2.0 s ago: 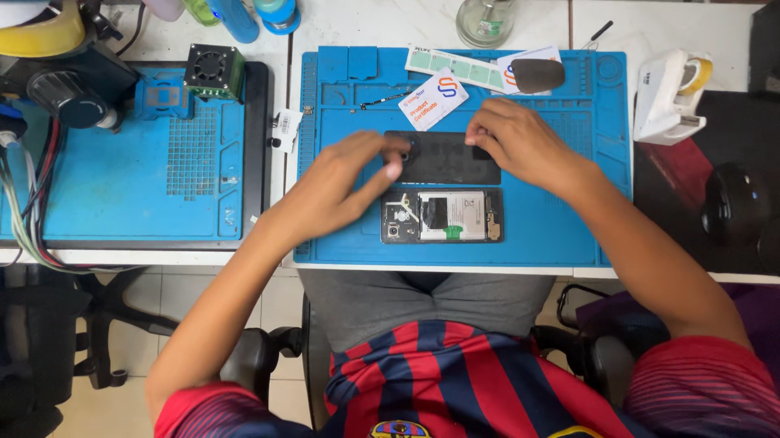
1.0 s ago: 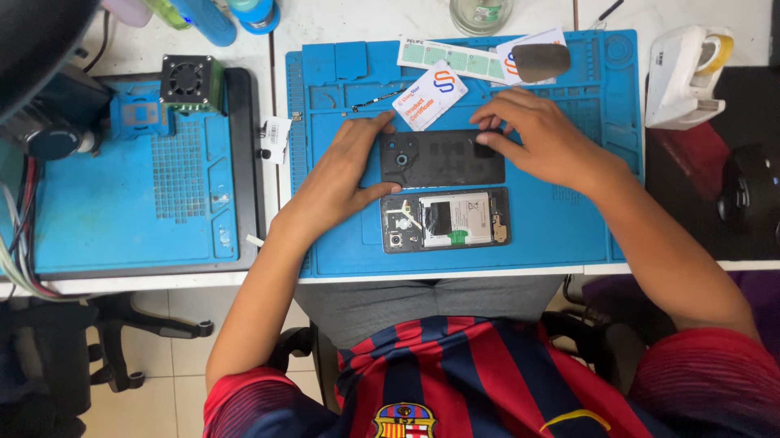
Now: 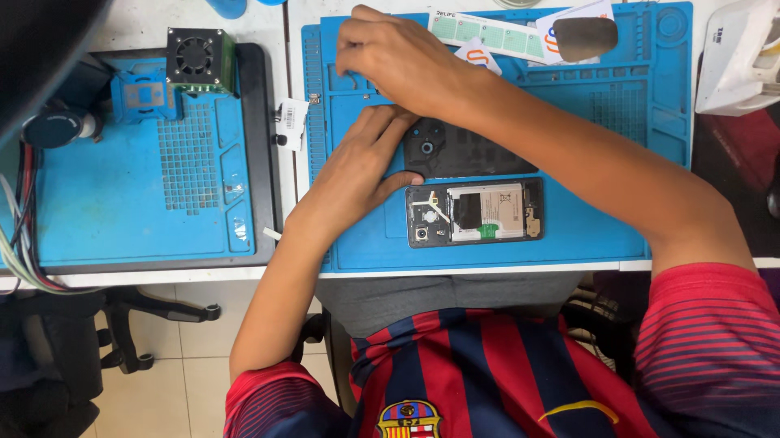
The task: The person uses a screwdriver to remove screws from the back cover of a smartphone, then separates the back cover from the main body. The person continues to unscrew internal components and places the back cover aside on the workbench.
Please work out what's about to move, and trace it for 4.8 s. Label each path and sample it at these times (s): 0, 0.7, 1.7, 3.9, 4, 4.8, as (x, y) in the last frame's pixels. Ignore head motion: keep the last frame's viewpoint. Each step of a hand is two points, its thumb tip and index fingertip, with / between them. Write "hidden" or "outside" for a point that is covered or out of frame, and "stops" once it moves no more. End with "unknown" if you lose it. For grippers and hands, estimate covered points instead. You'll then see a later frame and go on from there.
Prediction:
black phone back cover: (469, 152) (469, 152) (480, 147) (563, 128) stops
opened smartphone body with exposed battery: (475, 213) (479, 217) (491, 212) (547, 188) (556, 198) (556, 198)
left hand: (423, 185)/(419, 114) (422, 263)/(414, 187) (421, 176)/(443, 110) (507, 176)/(538, 151) (545, 188)/(581, 164) outside
right hand: (358, 73)/(345, 68) (520, 257)/(507, 180) (526, 248)/(535, 173) outside outside outside

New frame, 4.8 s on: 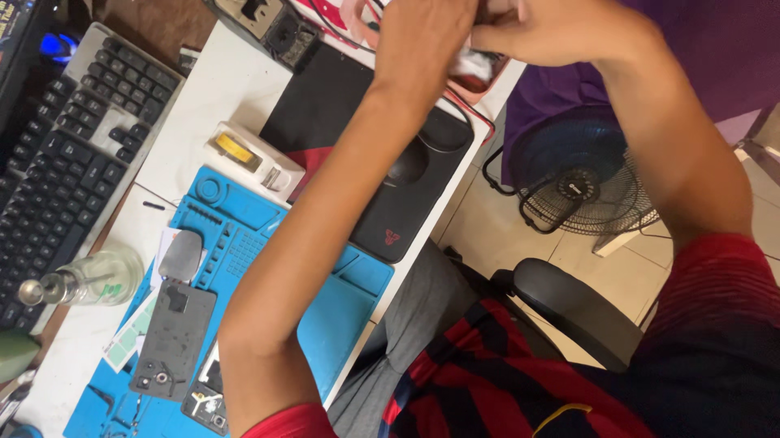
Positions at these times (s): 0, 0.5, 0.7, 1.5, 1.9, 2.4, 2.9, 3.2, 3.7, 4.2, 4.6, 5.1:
opened smartphone body with exposed battery: (221, 384) (221, 384) (221, 384) (221, 384) (221, 384) (221, 384) (221, 384) (221, 384) (221, 384) (221, 384) (275, 348) (276, 353)
silver screwdriver with red cap: hidden hidden hidden hidden (578, 42) (418, 117) (267, 214) (265, 224) (243, 266) (258, 252) (279, 248) (274, 275)
bunch of tools with white tissue: (473, 58) outside outside (466, 21) (469, 56) hidden hidden hidden hidden hidden hidden hidden
left hand: (441, 44)/(450, 14) (418, 14)/outside (417, 6)/outside (429, 56)/(442, 15) (426, 61)/(444, 29) (371, 367)/(400, 345) outside outside outside outside/(236, 422) (299, 395)/(208, 368) (299, 409)/(208, 369)
right hand: (471, 43)/(458, 31) (495, 67)/(482, 53) (486, 63)/(482, 33) (536, 30)/(532, 38) (611, 48)/(588, 70) (423, 129)/(418, 130) (267, 232)/(270, 225) (263, 239)/(267, 232) (250, 288)/(250, 281) (270, 258)/(241, 228) (290, 257)/(251, 227) (284, 286)/(244, 267)

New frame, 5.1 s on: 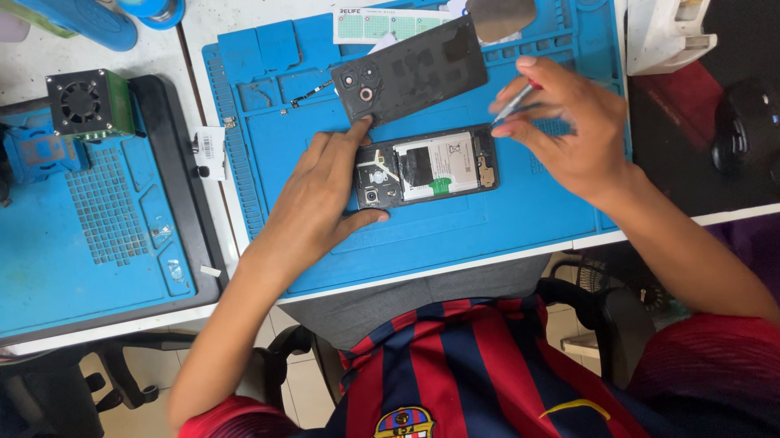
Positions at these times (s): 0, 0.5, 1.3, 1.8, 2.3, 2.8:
black phone back cover: (409, 72) (409, 72) (410, 76) (412, 92) (413, 117) (406, 114)
opened smartphone body with exposed battery: (427, 167) (431, 164) (428, 187) stops
silver screwdriver with red cap: (516, 102) (510, 106) (516, 134) (520, 124) (519, 120) (508, 120)
left hand: (387, 226)/(367, 116) (418, 212)/(421, 107) (407, 163)/(377, 63) (380, 141)/(372, 32) (375, 164)/(391, 76) (371, 171)/(389, 79)
right hand: (494, 122)/(518, 64) (509, 97)/(502, 83) (506, 147)/(515, 108) (508, 112)/(525, 82) (510, 114)/(525, 83) (508, 110)/(515, 88)

